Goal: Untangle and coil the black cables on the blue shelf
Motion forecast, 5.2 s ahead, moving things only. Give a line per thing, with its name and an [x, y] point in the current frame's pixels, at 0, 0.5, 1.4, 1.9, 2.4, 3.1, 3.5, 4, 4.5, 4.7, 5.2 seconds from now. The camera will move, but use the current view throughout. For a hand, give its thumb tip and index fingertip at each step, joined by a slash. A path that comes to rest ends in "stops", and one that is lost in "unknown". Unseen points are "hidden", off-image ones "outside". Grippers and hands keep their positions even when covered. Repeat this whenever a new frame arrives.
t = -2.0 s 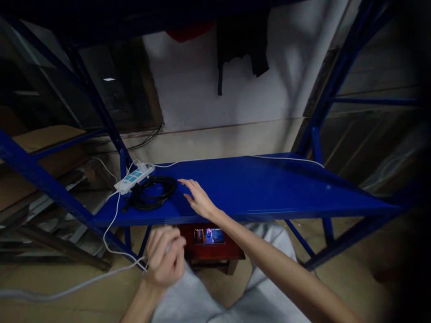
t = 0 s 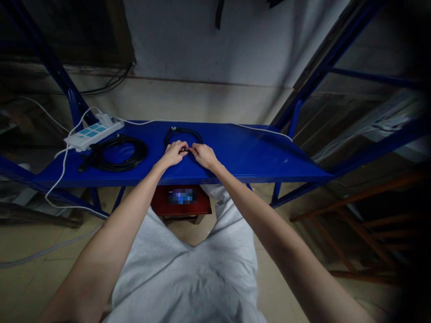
small black twist tie: hidden hidden hidden hidden hidden hidden hidden [211, 145] [235, 142] [237, 142] hidden
left hand: [186, 153]/[187, 151] [186, 153]/[188, 151] [187, 153]/[188, 152] [187, 153]/[187, 151] [186, 152]/[185, 151] [186, 153]/[188, 151] [187, 152]/[188, 151] [189, 154]/[188, 153] [189, 155]/[191, 152] [189, 156]/[194, 151] [139, 156]/[141, 155]
right hand: [190, 148]/[191, 151] [194, 150]/[191, 150] [192, 149]/[192, 152] [193, 147]/[193, 150] [194, 149]/[191, 149] [193, 149]/[191, 150] [200, 145]/[197, 145] [216, 144]/[214, 144] [238, 150]/[234, 144] [240, 149]/[236, 143] [229, 146]/[228, 142]

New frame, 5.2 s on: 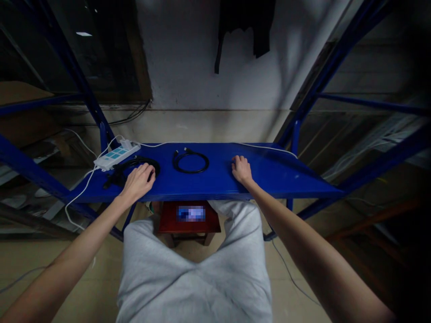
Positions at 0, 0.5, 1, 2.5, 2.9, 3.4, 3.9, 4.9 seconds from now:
small coiled black cable: hidden [138, 170] [136, 171] [188, 142] [199, 158] [204, 158] stops
left hand: [154, 174]/[156, 173] [149, 185]/[148, 177] [143, 181]/[141, 180] [195, 162]/[190, 163] [205, 172]/[200, 173] [208, 170]/[206, 170] [201, 169]/[204, 162] [201, 170]/[205, 157]
right hand: [233, 164]/[232, 161] [228, 164]/[226, 162] [235, 166]/[233, 164] [192, 169]/[194, 165] [205, 165]/[202, 160] [215, 161]/[211, 160] [201, 163]/[201, 161] [205, 162]/[208, 162]

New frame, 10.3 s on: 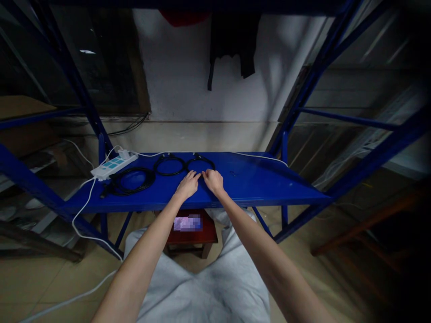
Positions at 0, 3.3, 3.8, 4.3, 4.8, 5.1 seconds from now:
right hand: [204, 172]/[206, 176] [209, 142]/[207, 139] [202, 172]/[205, 178] [203, 175]/[205, 177] [204, 175]/[203, 173] [208, 175]/[203, 174]

